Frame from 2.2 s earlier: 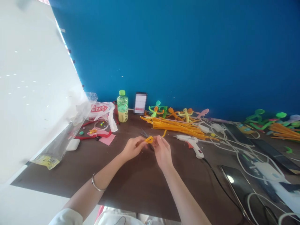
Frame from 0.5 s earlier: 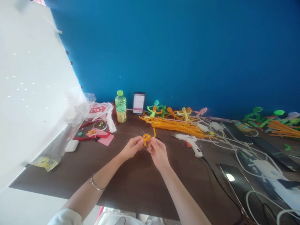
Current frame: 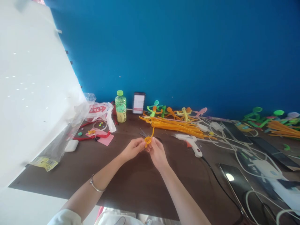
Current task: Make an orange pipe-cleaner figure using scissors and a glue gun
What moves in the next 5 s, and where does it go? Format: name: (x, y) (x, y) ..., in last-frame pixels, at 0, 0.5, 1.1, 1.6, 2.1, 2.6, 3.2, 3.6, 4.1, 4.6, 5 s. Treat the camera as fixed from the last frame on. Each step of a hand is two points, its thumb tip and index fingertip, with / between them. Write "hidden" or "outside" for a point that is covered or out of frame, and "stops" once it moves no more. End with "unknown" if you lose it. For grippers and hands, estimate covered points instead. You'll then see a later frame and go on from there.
orange pipe-cleaner figure with coiled head: (147, 142) (147, 144) (148, 144) (140, 137) (141, 139) (142, 142) (145, 139) (142, 139) (143, 141) (142, 144) (145, 139)
left hand: (146, 142)/(145, 148) (145, 144)/(143, 150) (146, 145)/(146, 149) (139, 134)/(139, 140) (140, 136)/(138, 142) (141, 141)/(140, 145) (145, 141)/(146, 142) (143, 138)/(143, 144) (142, 141)/(142, 145) (144, 141)/(145, 144) (146, 143)/(147, 142)
right hand: (152, 138)/(151, 144) (152, 140)/(150, 143) (151, 138)/(148, 143) (144, 143)/(141, 143) (148, 142)/(145, 141) (146, 143)/(143, 140) (147, 141)/(146, 142) stops

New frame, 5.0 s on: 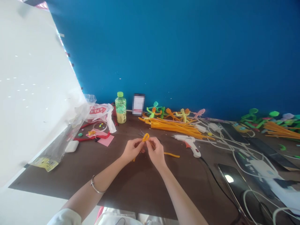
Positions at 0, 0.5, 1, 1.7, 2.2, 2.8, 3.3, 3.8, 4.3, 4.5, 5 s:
left hand: (145, 143)/(147, 142) (142, 139)/(144, 143) (142, 143)/(143, 146) (142, 141)/(144, 143) (143, 139)/(144, 144) (144, 142)/(145, 139) (142, 140)/(144, 142) (143, 139)/(145, 144) (142, 138)/(144, 146) (143, 138)/(143, 143) (140, 136)/(142, 143)

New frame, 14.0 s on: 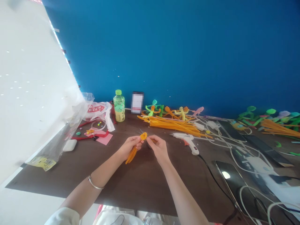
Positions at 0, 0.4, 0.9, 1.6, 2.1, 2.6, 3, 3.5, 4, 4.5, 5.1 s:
left hand: (141, 137)/(142, 142) (142, 139)/(144, 143) (143, 140)/(145, 137) (143, 141)/(143, 135) (143, 142)/(145, 138) (142, 137)/(142, 135) (140, 136)/(141, 142) (140, 135)/(141, 139) (139, 134)/(141, 141) (139, 135)/(143, 139) (139, 136)/(140, 142)

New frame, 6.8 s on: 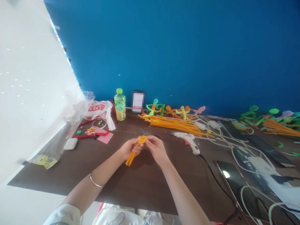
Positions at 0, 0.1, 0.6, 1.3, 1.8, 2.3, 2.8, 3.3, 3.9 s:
orange pipe-cleaner figure with coiled head: (140, 144) (140, 144) (141, 139) (142, 141) (142, 143) (140, 143) (140, 144) (133, 141) (134, 140)
left hand: (141, 138)/(142, 140) (141, 137)/(143, 141) (144, 137)/(146, 138) (143, 137)/(144, 145) (143, 136)/(146, 141) (143, 137)/(145, 139) (144, 138)/(146, 139) (135, 130)/(137, 133) (133, 129)/(137, 132)
right hand: (146, 140)/(145, 139) (145, 140)/(145, 141) (146, 138)/(146, 139) (147, 138)/(148, 137) (147, 138)/(147, 140) (146, 139)/(145, 139) (144, 138)/(144, 140) (153, 134)/(150, 136) (135, 146)/(134, 146)

